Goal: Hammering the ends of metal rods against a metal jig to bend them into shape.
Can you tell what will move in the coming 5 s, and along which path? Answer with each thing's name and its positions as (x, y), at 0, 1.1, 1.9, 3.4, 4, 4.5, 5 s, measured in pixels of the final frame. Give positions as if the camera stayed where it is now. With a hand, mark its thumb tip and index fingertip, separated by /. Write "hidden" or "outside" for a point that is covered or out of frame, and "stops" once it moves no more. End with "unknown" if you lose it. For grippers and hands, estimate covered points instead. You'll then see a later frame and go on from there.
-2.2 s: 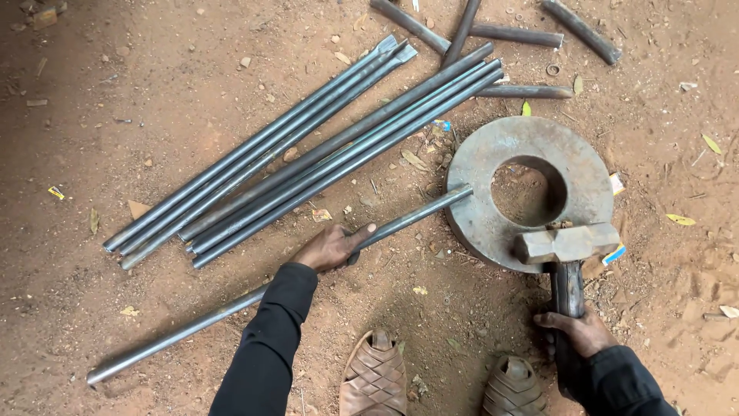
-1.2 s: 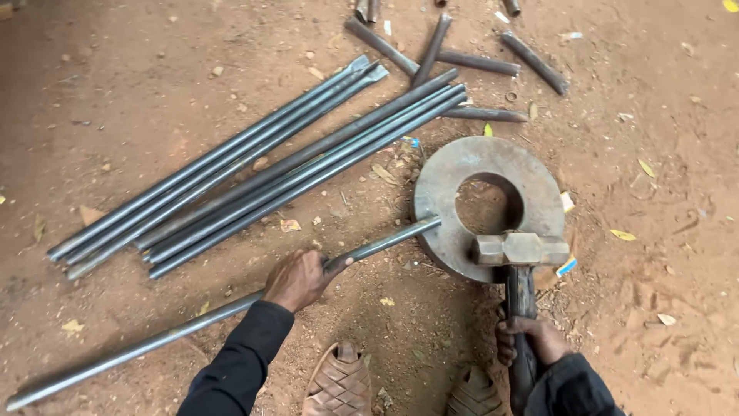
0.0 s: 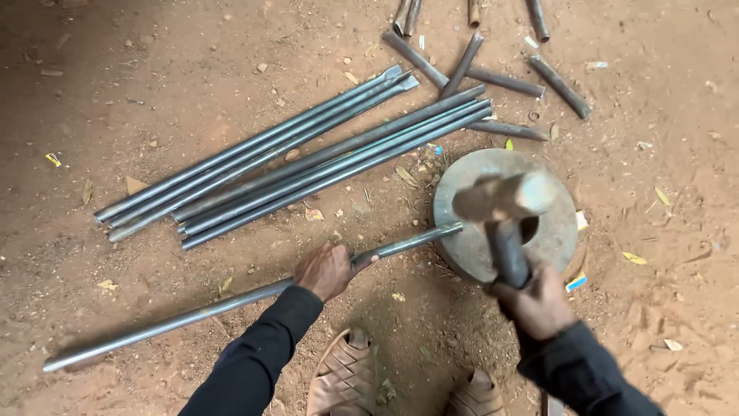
long steel rod: (256, 295) (250, 293) (255, 289) (241, 291) (239, 283) (245, 287) (244, 274)
short sledgehammer with dark handle: (506, 235) (635, 122) (598, 194) (463, 233) (536, 200) (532, 176) (462, 226)
left hand: (370, 259)/(341, 275) (360, 259)/(341, 269) (366, 253)/(339, 263) (360, 255)/(334, 261) (369, 248)/(336, 260) (364, 248)/(336, 259) (340, 246)/(336, 246)
right hand: (493, 289)/(498, 264) (580, 193)/(586, 172) (565, 248)/(563, 237) (468, 283)/(472, 262) (504, 228)/(506, 220) (516, 237)/(521, 215) (476, 266)/(482, 249)

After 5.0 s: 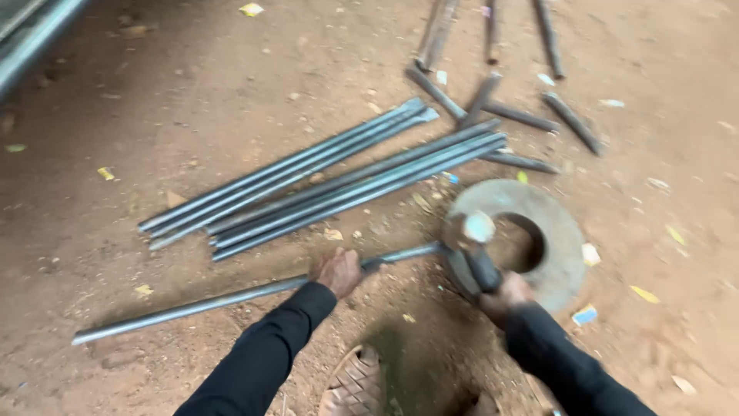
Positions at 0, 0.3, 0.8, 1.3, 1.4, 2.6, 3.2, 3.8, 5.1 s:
long steel rod: (268, 290) (270, 297) (268, 286) (267, 292) (262, 288) (270, 282) (272, 287) (259, 304) (255, 285)
short sledgehammer with dark handle: (477, 259) (495, 247) (552, 234) (552, 204) (663, 136) (529, 266) (723, 143) (508, 253) (679, 152)
left hand: (358, 269)/(354, 269) (383, 277)/(354, 280) (387, 268)/(350, 276) (384, 269)/(351, 276) (383, 267)/(352, 271) (371, 256)/(350, 268) (386, 269)/(348, 280) (388, 277)/(354, 277) (375, 262)/(345, 272)
right hand: (489, 299)/(495, 283) (486, 297)/(493, 283) (523, 259)/(531, 242) (534, 263)/(540, 244) (584, 212)/(602, 194) (502, 290)/(518, 270) (651, 209)/(659, 191) (497, 292)/(511, 265) (583, 242)/(598, 219)

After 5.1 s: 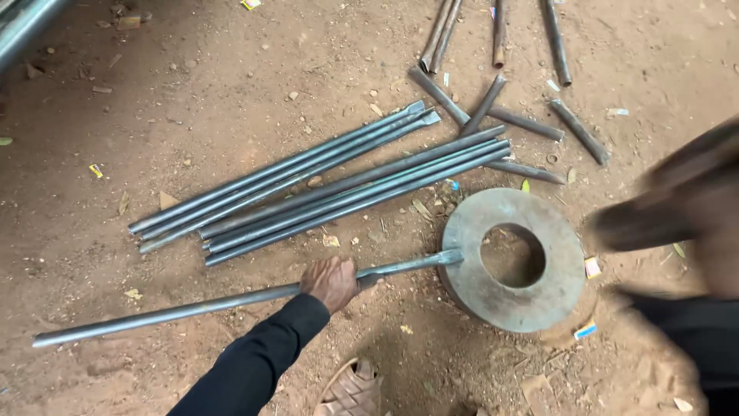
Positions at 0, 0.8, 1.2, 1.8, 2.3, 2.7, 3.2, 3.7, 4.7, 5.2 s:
long steel rod: (249, 298) (245, 310) (245, 310) (250, 308) (248, 313) (233, 316) (262, 302) (262, 302) (273, 315) (273, 317)
short sledgehammer with dark handle: (693, 179) (706, 208) (492, 266) (481, 290) (667, 238) (476, 298) (488, 320) (501, 341) stops
left hand: (374, 275)/(342, 284) (376, 290)/(338, 295) (357, 289)/(343, 292) (368, 282)/(342, 288) (374, 292)/(338, 300) (372, 294)/(340, 292) (370, 289)/(341, 287) (368, 285)/(348, 285) (374, 297)/(347, 303) (377, 296)/(349, 304)
right hand: (588, 265)/(605, 242) (603, 241)/(604, 231) (485, 318)/(488, 324) (484, 331)/(489, 323) (594, 298)/(604, 273) (478, 339)/(485, 332) (487, 375)/(496, 354) (492, 385)/(503, 379) (491, 386)/(502, 383) (479, 375)/(490, 363)

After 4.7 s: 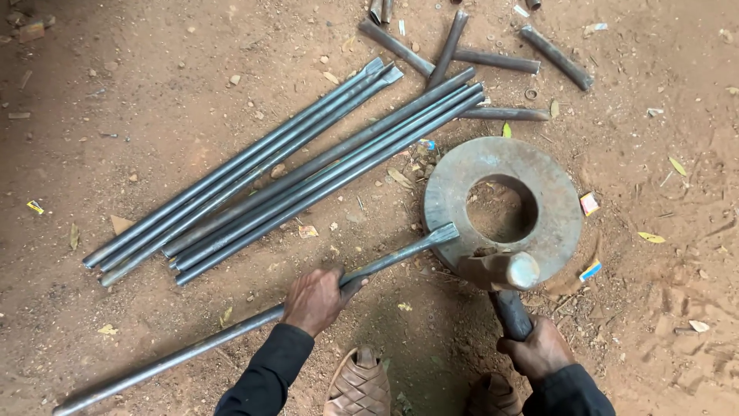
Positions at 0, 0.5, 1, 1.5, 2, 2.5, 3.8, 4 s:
long steel rod: (260, 320) (260, 323) (258, 328) (264, 321) (257, 325) (252, 335) (249, 330) (254, 325)
short sledgehammer with dark handle: (506, 303) (503, 300) (548, 268) (486, 268) (574, 190) (471, 260) (529, 175) (701, 66)
left hand: (363, 281)/(337, 291) (366, 279)/(340, 292) (387, 275)/(352, 289) (386, 273)/(357, 279) (382, 270)/(350, 283) (368, 273)/(356, 273) (382, 269)/(351, 281) (381, 268)/(350, 284)
right hand: (500, 346)/(511, 340) (486, 339)/(496, 323) (521, 309)/(527, 275) (487, 296)/(486, 282) (539, 252)/(542, 234) (472, 285)/(475, 274) (514, 245)/(516, 223) (604, 169)/(622, 128)

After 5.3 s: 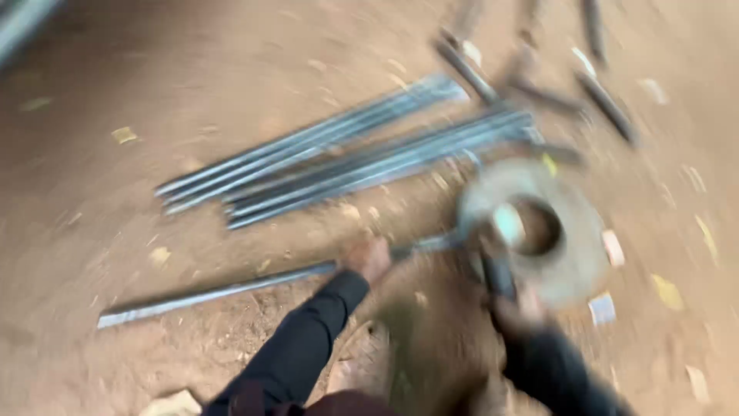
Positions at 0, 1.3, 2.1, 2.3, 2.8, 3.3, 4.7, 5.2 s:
long steel rod: (286, 277) (276, 287) (275, 289) (276, 285) (274, 284) (273, 281) (390, 268) (320, 281)
short sledgehammer with dark handle: (497, 263) (622, 165) (604, 177) (660, 178) (517, 240) (520, 228) (507, 304) (511, 308)
left hand: (405, 264)/(378, 264) (404, 258)/(369, 266) (404, 257)/(371, 269) (403, 254)/(371, 268) (400, 255)/(369, 265) (398, 251)/(369, 263) (436, 229)/(414, 229) (380, 265)/(371, 257)
right hand: (473, 309)/(480, 304) (572, 234)/(578, 229) (568, 241)/(571, 231) (579, 232)/(589, 216) (504, 293)/(509, 284) (506, 264)/(514, 253) (531, 311)/(540, 286) (504, 348)/(515, 344)

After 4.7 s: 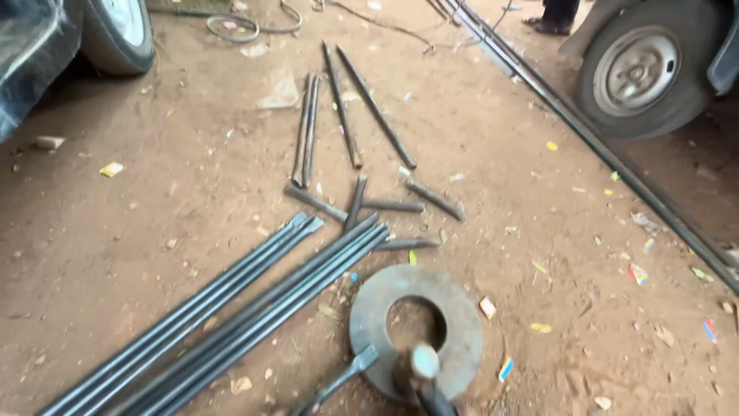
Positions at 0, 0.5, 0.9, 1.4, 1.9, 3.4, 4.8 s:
long steel rod: (300, 411) outside outside outside outside outside (136, 321)
short sledgehammer with dark handle: (428, 393) (433, 396) (435, 397) (434, 397) (476, 318) (468, 388) hidden
left hand: (334, 348)/(315, 355) (287, 414)/(276, 409) (298, 412)/outside outside (303, 408)/outside outside (166, 327)/(141, 317)
right hand: (450, 391)/(448, 361) outside outside outside (447, 367)/(467, 374) outside unknown

